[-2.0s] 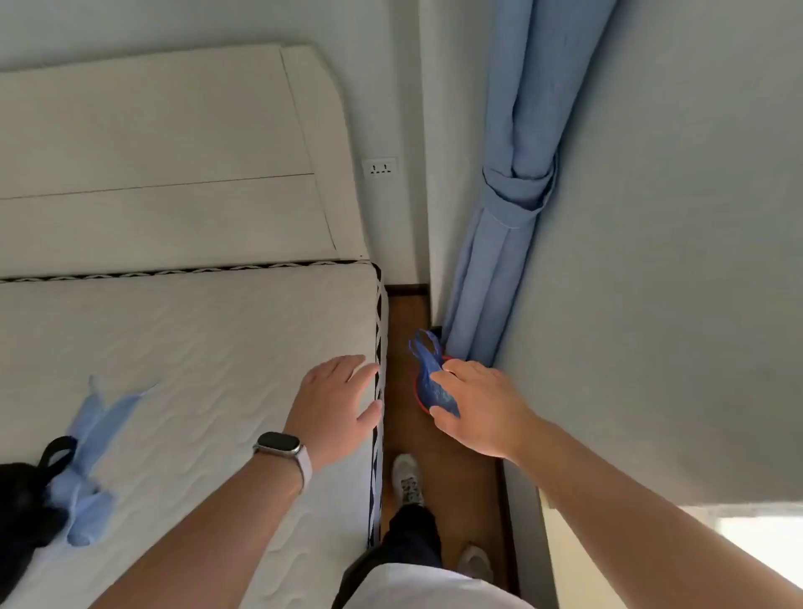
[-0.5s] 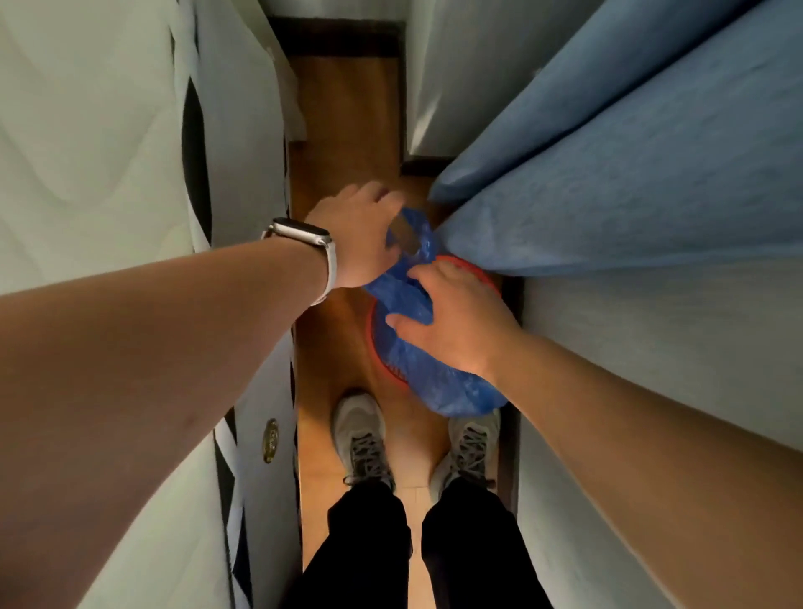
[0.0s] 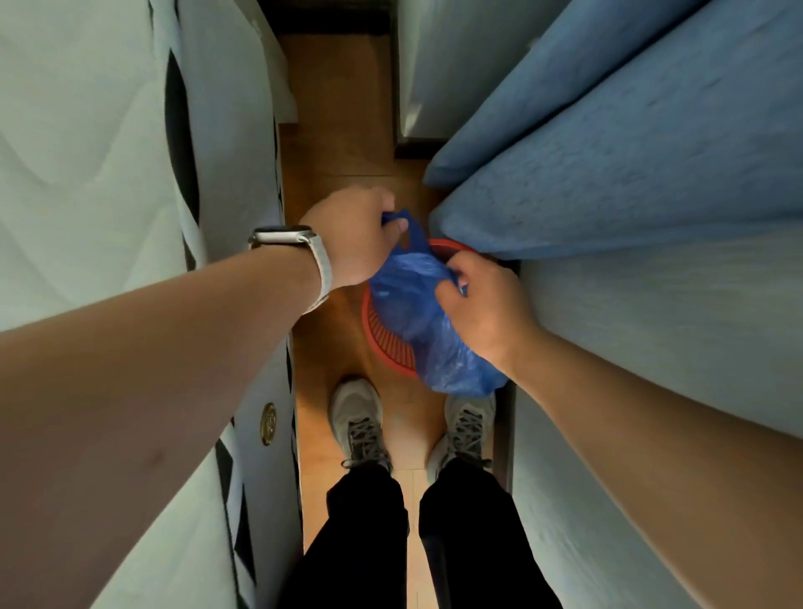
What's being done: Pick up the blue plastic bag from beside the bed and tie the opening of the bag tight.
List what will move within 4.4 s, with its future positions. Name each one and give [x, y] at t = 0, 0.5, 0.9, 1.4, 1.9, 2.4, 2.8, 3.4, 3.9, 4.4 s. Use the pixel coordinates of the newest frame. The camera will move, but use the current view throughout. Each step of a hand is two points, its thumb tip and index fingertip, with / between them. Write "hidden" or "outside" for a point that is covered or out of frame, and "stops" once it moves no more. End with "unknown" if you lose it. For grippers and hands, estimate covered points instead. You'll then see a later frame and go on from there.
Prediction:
blue plastic bag: [424, 316] [479, 360] hidden hidden hidden hidden hidden hidden hidden hidden
left hand: [402, 217]/[384, 232] [457, 274]/[441, 265] unknown
right hand: [443, 281]/[450, 288] [565, 365]/[550, 331] unknown

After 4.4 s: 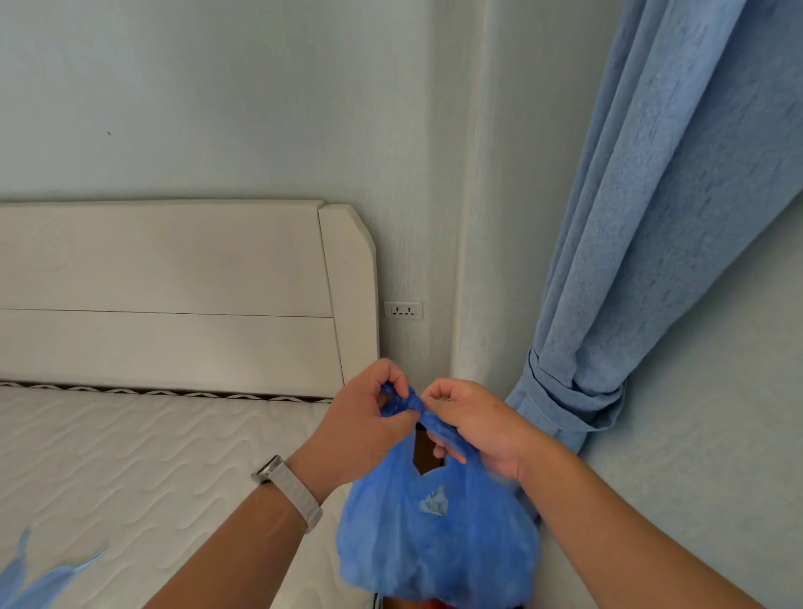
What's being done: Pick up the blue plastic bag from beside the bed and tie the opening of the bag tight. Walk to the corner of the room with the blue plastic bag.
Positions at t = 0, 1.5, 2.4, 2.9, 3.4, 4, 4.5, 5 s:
blue plastic bag: [437, 527] [381, 492] [393, 487] [429, 447] [409, 436] [411, 460] [427, 494] [364, 525]
left hand: [413, 415]/[408, 399] [375, 396]/[383, 418] [384, 415]/[380, 420] [336, 400]/[337, 414] [308, 383]/[312, 393] [405, 356]/[412, 348] [392, 376]/[395, 370] [326, 406]/[331, 400]
right hand: [423, 403]/[419, 415] [385, 413]/[381, 415] [425, 402]/[428, 421] [483, 371]/[487, 383] [500, 360]/[510, 375] [412, 357]/[417, 363] [393, 381]/[400, 372] [365, 474]/[352, 431]

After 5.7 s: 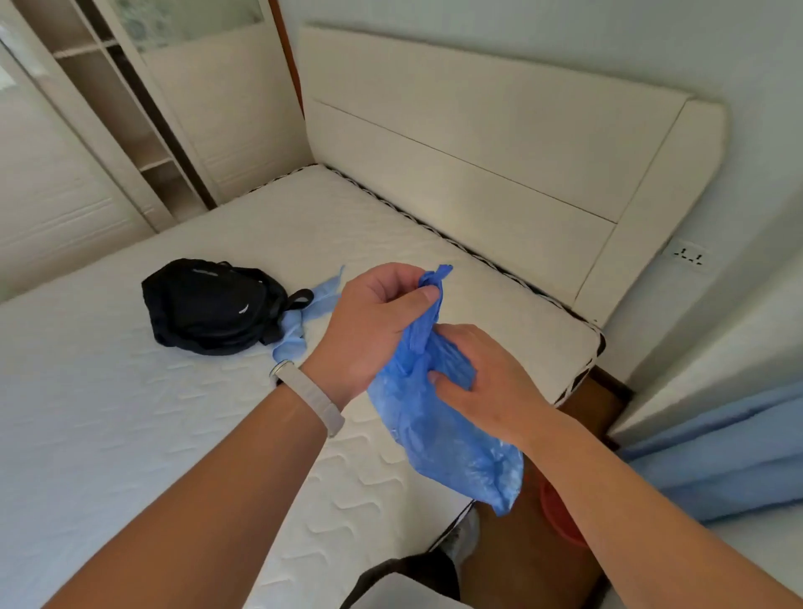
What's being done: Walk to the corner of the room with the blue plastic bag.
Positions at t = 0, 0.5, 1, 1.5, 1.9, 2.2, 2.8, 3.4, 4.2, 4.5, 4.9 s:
blue plastic bag: [437, 421] [223, 549] outside outside hidden hidden hidden hidden hidden hidden hidden
left hand: [429, 291]/[433, 290] [164, 409]/[164, 404] outside unknown
right hand: [432, 372]/[426, 332] [216, 478]/[200, 435] outside outside unknown

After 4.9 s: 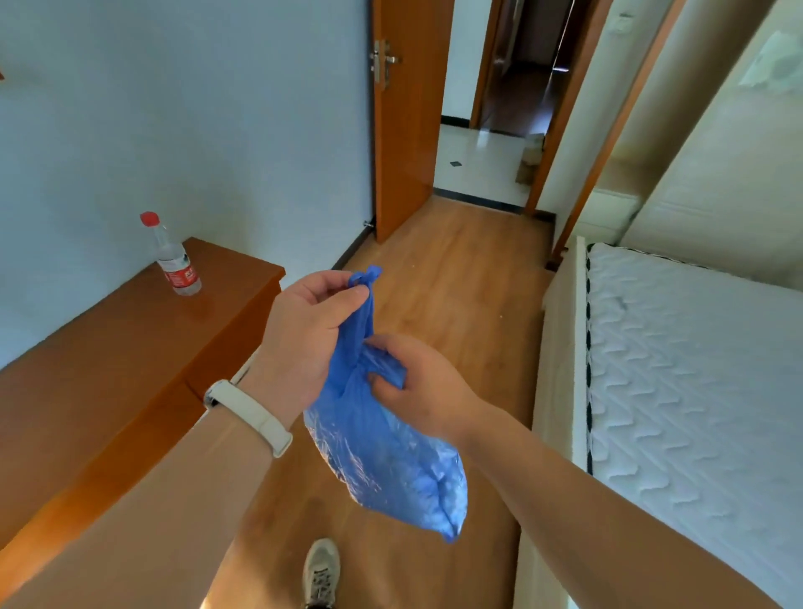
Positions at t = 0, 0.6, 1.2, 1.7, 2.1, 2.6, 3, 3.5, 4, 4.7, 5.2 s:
blue plastic bag: [380, 442] [342, 262] [446, 207] [485, 169] [484, 138] [480, 114] [500, 101] [509, 89] [498, 72] [506, 62] [542, 58]
left hand: [364, 289]/[366, 283] [379, 156]/[384, 155] [470, 134]/[473, 135] [513, 106]/[516, 105] [507, 88]/[510, 93] [503, 68]/[506, 68] [515, 65]/[517, 64] [521, 54]/[522, 51] [511, 44]/[512, 41] [520, 37]/[521, 34] [556, 37]/[557, 35]
right hand: [372, 377]/[358, 347] [368, 233]/[378, 212] [451, 187]/[455, 175] [487, 152]/[493, 138] [490, 130]/[496, 118] [489, 105]/[492, 97] [503, 97]/[504, 88] [513, 81]/[513, 74] [503, 71]/[504, 63] [513, 59]/[514, 53] [545, 62]/[547, 55]

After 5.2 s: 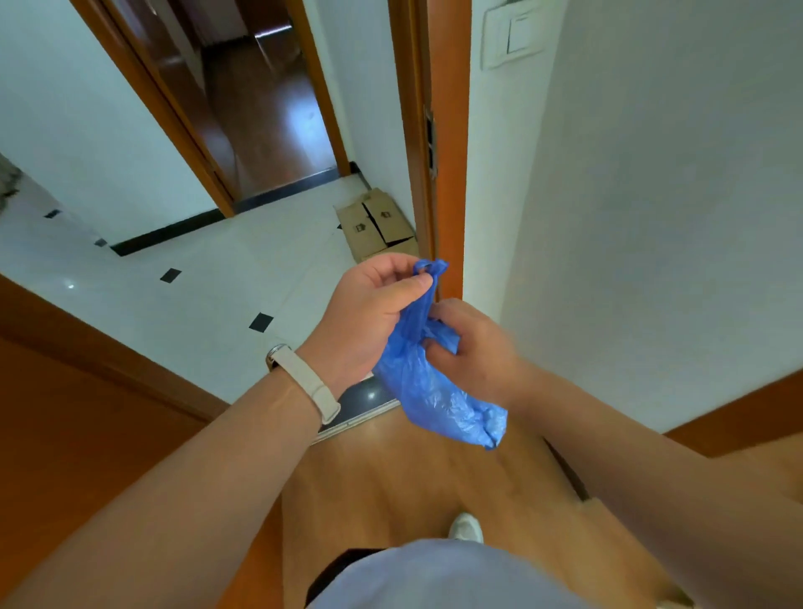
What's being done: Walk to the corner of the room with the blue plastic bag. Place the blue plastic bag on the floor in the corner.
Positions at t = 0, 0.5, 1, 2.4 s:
blue plastic bag: [429, 383] [491, 314] [491, 262] [489, 370]
left hand: [431, 281]/[434, 271] [515, 217]/[518, 213] [529, 198]/[534, 195] [506, 351]/[508, 346]
right hand: [427, 342]/[416, 319] [499, 284]/[493, 267] [517, 255]/[519, 244] [496, 372]/[501, 367]

